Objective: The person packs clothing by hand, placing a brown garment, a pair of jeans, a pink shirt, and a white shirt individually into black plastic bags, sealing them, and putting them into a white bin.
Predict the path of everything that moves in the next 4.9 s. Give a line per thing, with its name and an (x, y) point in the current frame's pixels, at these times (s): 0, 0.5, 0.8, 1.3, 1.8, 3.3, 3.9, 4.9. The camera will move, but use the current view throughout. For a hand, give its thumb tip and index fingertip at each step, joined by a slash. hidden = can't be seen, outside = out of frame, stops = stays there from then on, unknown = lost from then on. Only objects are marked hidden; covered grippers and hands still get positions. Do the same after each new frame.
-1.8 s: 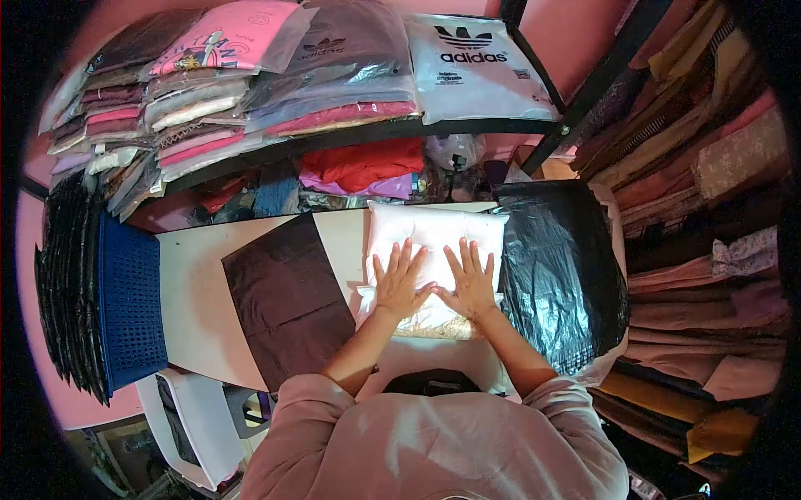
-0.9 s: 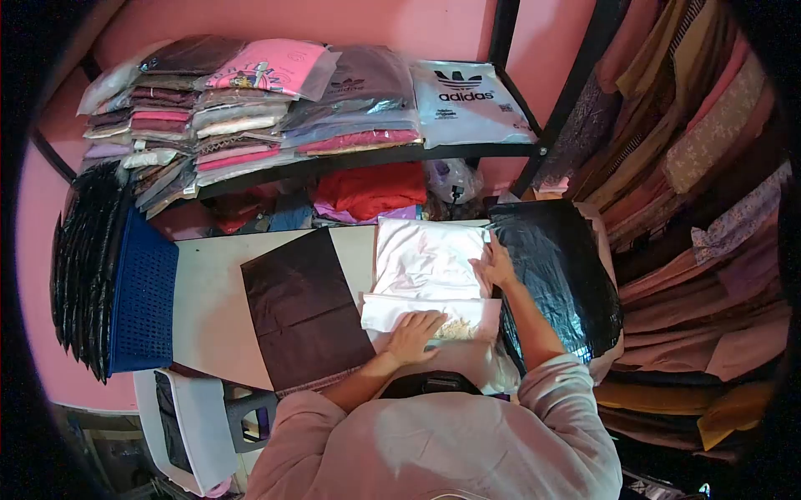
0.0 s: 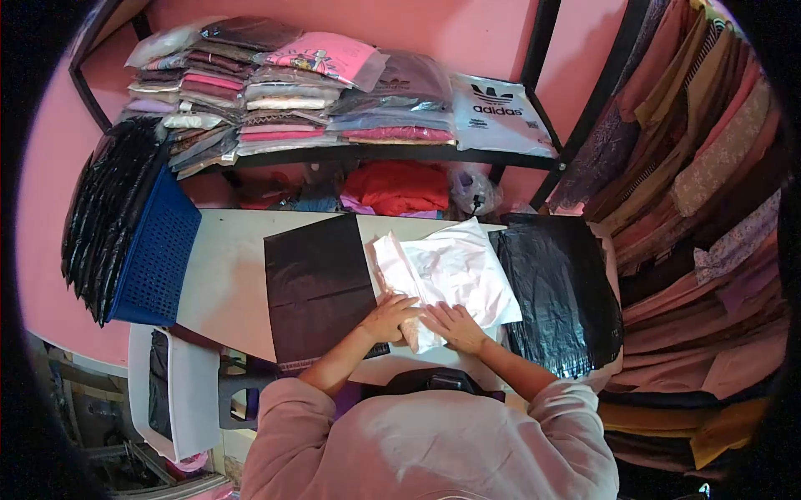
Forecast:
white shirt in clear plastic wrap: (451, 282) (452, 303) (458, 293) (448, 310) (434, 352) (418, 368) (375, 363) (413, 367)
black plastic mailer bag: (320, 290) (320, 290) (320, 290) (326, 291) (351, 291) (351, 292) (341, 272) (350, 272)
left hand: (404, 331)/(422, 310) (404, 291)/(400, 274) (409, 310)/(418, 309) (328, 341)/(310, 313) (334, 353)/(342, 318) (337, 347)/(340, 337) (340, 315)/(340, 309) (361, 327)/(368, 319)
right hand: (446, 339)/(425, 320) (444, 349)/(422, 336) (446, 325)/(423, 316) (463, 323)/(449, 296) (446, 363)/(444, 342) (430, 379)/(426, 358) (371, 358)/(362, 343) (379, 324)/(382, 323)

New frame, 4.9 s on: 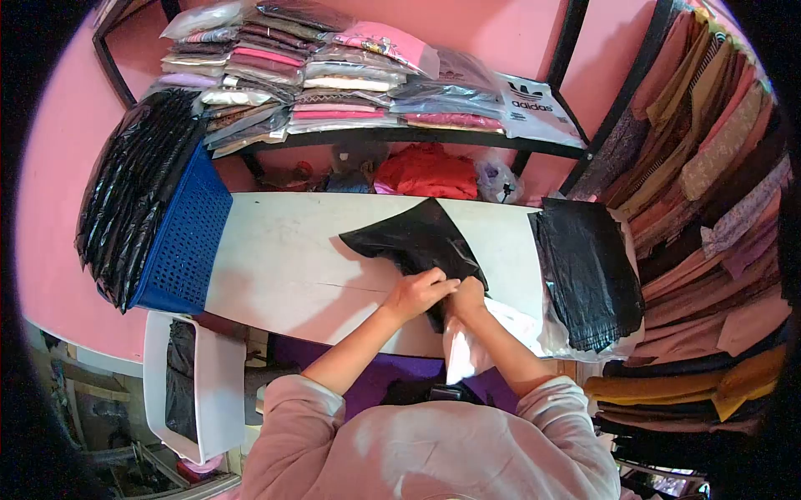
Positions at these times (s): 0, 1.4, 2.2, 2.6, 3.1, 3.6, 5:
white shirt in clear plastic wrap: (482, 331) (457, 324) (465, 336) (476, 246) (474, 224) hidden hidden
black plastic mailer bag: (419, 244) (417, 250) (453, 259) (472, 211) (476, 253) (462, 260) (466, 268)
left hand: (445, 289)/(454, 281) (397, 311)/(390, 299) (411, 323)/(412, 309) (396, 232)/(400, 240) (381, 208)/(370, 227) (391, 305)/(384, 304) (460, 242)/(447, 220)
right hand: (448, 292)/(450, 292) (490, 277)/(495, 269) (506, 318)/(497, 319) (561, 229)/(552, 241) (580, 210)/(576, 228) (525, 318)/(528, 323) (469, 235)/(485, 212)

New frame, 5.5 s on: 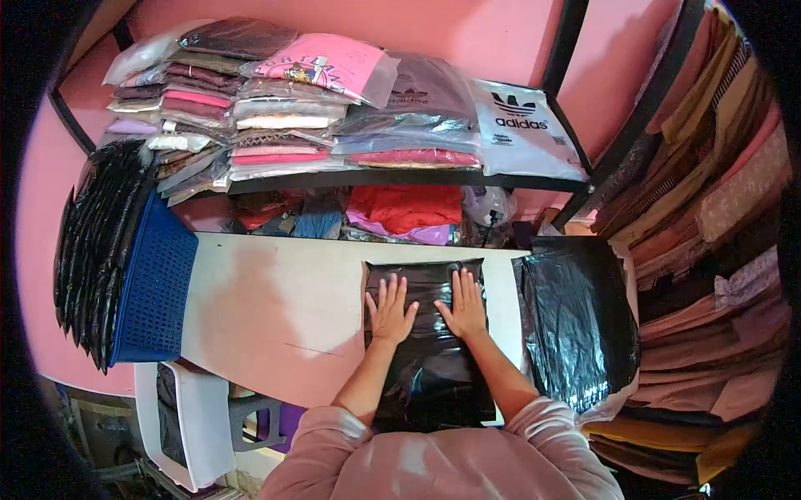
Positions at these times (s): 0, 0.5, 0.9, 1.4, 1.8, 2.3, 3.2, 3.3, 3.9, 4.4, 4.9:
black plastic mailer bag: (428, 344) (427, 344) (426, 349) (425, 334) (426, 332) (424, 335) (421, 328) (427, 346) (424, 352) (407, 378) (371, 417)
left hand: (414, 305)/(400, 279) (369, 412)/(394, 393) (358, 406)/(380, 398) (369, 397)/(370, 392) (374, 374)/(366, 382) (372, 384)/(367, 380) (323, 315)/(328, 309) (329, 300)/(331, 296) (374, 324)/(367, 314) (347, 356)/(345, 350) (305, 408)/(308, 404)
right hand: (440, 302)/(460, 273) (494, 396)/(479, 380) (491, 408)/(470, 399) (483, 398)/(481, 390) (478, 372)/(486, 379) (480, 395)/(471, 381) (512, 277)/(512, 270) (486, 258)/(493, 251) (488, 387)/(510, 369) (434, 417)/(439, 407) (399, 454)/(404, 436)

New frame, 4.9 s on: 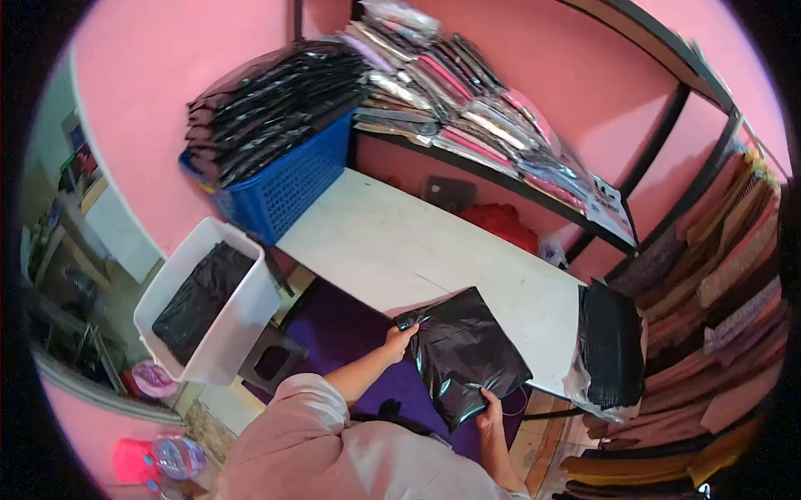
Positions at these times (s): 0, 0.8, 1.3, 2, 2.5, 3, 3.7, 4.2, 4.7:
black plastic mailer bag: (466, 354) (362, 362) (200, 299) (224, 280) (218, 277) (216, 269) stops
left hand: (417, 325)/(416, 326) (290, 335)/(296, 334) (158, 294)/(164, 292) (194, 288)/(183, 289) (196, 291)/(189, 283) (241, 355)/(242, 346) (355, 379)/(361, 365) (423, 314)/(425, 290) (444, 296)/(438, 274)
right hand: (480, 391)/(482, 382) (379, 410)/(389, 393) (201, 317)/(211, 306) (219, 313)/(237, 283) (213, 314)/(218, 296) (359, 441)/(360, 430) (442, 457)/(444, 456) (494, 414)/(498, 408) (541, 324)/(540, 317)

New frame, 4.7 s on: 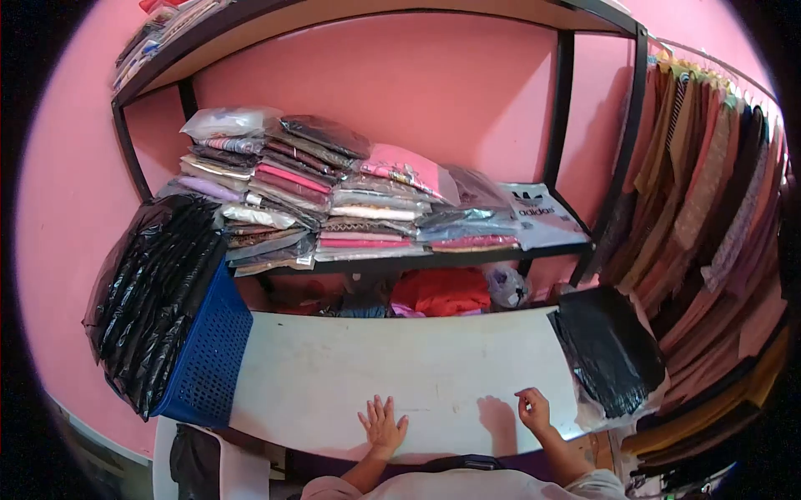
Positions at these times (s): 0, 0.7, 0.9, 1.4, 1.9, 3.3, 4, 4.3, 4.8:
pink printed shirt in clear plastic wrap: (404, 169) (400, 163) (403, 163) (452, 176) (473, 187) (513, 384) (553, 307) (518, 363) (515, 363)
left hand: (406, 419)/(389, 400) (411, 411)/(391, 391) (411, 410)/(392, 390) (409, 411)/(390, 390) (408, 412)/(390, 393) (474, 394)/(452, 375) (491, 314)/(492, 321) (471, 393)/(467, 404) (465, 390)/(461, 398)
right hand: (523, 398)/(518, 394) (432, 192)/(422, 172) (440, 180)/(428, 170) (492, 184)/(482, 179) (491, 218)/(473, 201) (552, 379)/(555, 363) (603, 307)/(596, 311) (566, 389)/(564, 395) (550, 385)/(555, 369)

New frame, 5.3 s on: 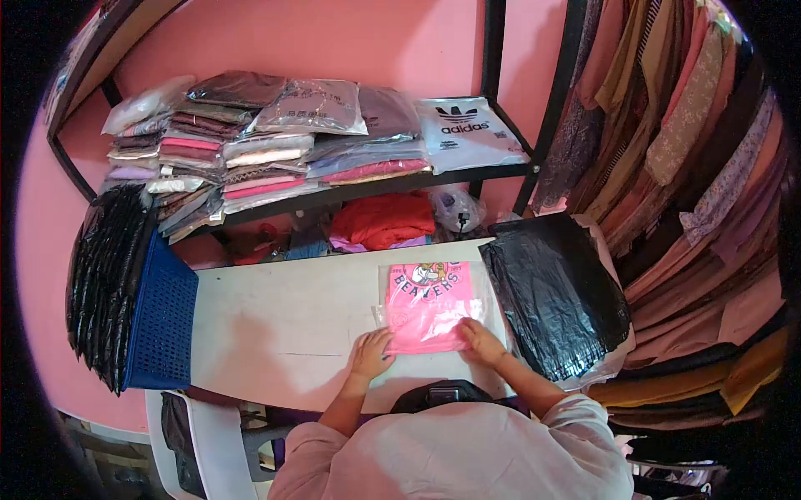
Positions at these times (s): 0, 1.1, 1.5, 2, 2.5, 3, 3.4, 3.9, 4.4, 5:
pink printed shirt in clear plastic wrap: (431, 306) (440, 333) (440, 333) (440, 332) (440, 334) (476, 306) (441, 336) (440, 335) (451, 341) (442, 347)
black plastic mailer bag: (554, 295) (560, 285) (560, 289) (562, 294) (562, 290) (407, 322) (332, 332) (303, 332) (291, 335) (282, 337)
left hand: (395, 356)/(395, 335) (399, 332)/(381, 312) (400, 333)/(381, 312) (399, 333)/(382, 313) (405, 327)/(381, 309) (356, 329)/(353, 331) (283, 343)/(290, 348) (284, 349)/(261, 343) (323, 370)/(307, 352) (336, 371)/(317, 348)
right hand: (462, 346)/(458, 325) (531, 325)/(541, 314) (527, 321)/(536, 317) (533, 313)/(536, 311) (494, 309)/(495, 306) (433, 366)/(428, 347) (452, 361)/(447, 340) (436, 313)/(429, 278) (454, 320)/(451, 299) (430, 372)/(435, 348)

